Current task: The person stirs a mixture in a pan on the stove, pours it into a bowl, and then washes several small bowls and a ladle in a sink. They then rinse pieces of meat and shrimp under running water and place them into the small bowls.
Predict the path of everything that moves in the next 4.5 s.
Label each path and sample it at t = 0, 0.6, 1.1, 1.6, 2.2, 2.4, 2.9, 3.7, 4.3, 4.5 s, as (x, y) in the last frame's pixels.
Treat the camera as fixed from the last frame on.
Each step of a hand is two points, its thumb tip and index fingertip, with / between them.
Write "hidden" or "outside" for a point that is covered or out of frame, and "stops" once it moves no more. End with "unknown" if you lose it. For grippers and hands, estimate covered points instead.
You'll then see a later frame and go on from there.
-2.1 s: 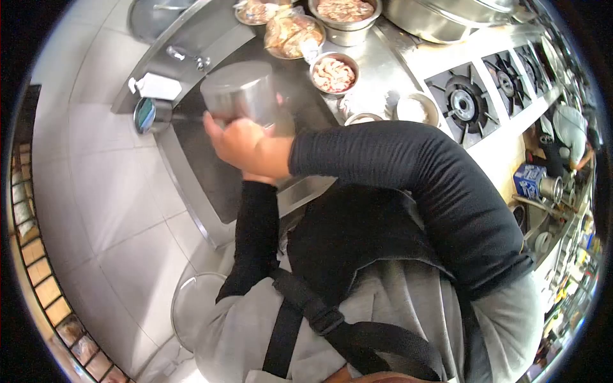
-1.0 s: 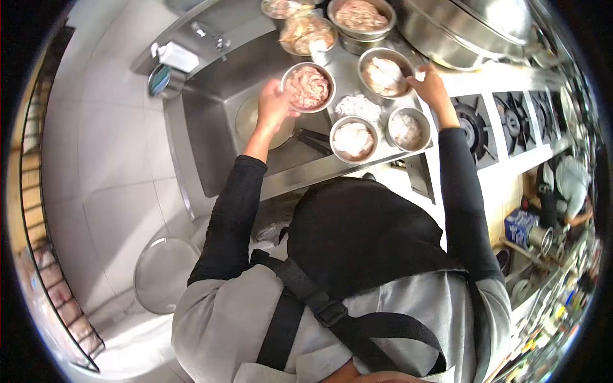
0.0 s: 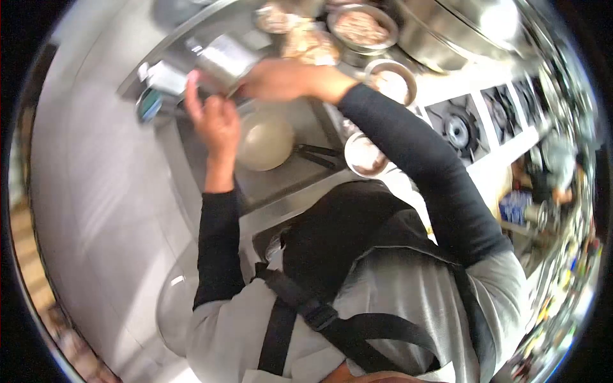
steel pot of pale meat: (391, 84) (391, 88) (408, 79) (501, 186) (506, 215) (507, 187) (504, 136) (501, 131) stops
small steel bowl of red meat strips: (225, 63) (335, 100) (342, 94) stops
steel pot of shrimp: outside outside outside outside outside outside outside outside (266, 67) (250, 112)
left hand: (223, 94)/(220, 104) (322, 105)/(318, 104) (318, 95)/(320, 100) (289, 57)/(283, 53) (461, 115)/(457, 103) (459, 121)/(454, 112) (318, 61)/(312, 57) (286, 1)/(283, 1) (238, 75)/(232, 77) (232, 113)/(229, 116)
right hand: (243, 94)/(237, 92) (408, 99)/(416, 109) (437, 94)/(434, 96) (504, 207)/(500, 209) (508, 227)/(507, 229) (510, 199)/(510, 202) (498, 153)/(501, 148) (492, 195)/(490, 197) (429, 88)/(409, 80) (275, 71)/(285, 73)

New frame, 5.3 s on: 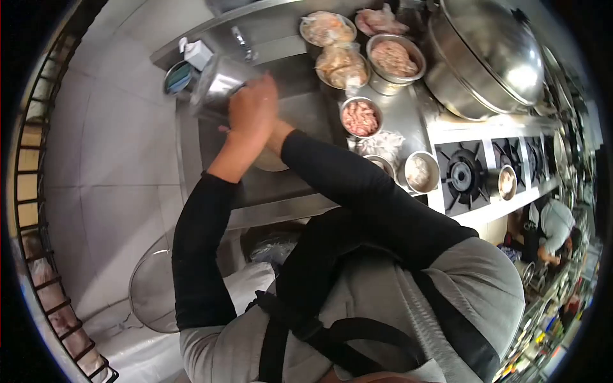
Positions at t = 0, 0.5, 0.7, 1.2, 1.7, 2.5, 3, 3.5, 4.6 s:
steel pot of shrimp: (226, 86) (227, 86) (233, 87) (250, 118) (283, 126) (309, 139) (317, 129) (338, 124) (470, 274)
left hand: (266, 84)/(259, 88) (267, 82)/(260, 83) (233, 98)/(228, 102) (233, 135)/(227, 137) (241, 137)/(244, 136) (243, 168)/(248, 173) (277, 100)/(281, 84) (320, 118)/(320, 101) (241, 79)/(256, 65)
right hand: (259, 83)/(238, 94) (249, 84)/(232, 89) (233, 80)/(247, 68) (299, 94)/(310, 93) (301, 126)/(303, 125) (332, 141)/(333, 139) (344, 131)/(346, 134) (367, 133)/(366, 131) (462, 289)/(464, 286)

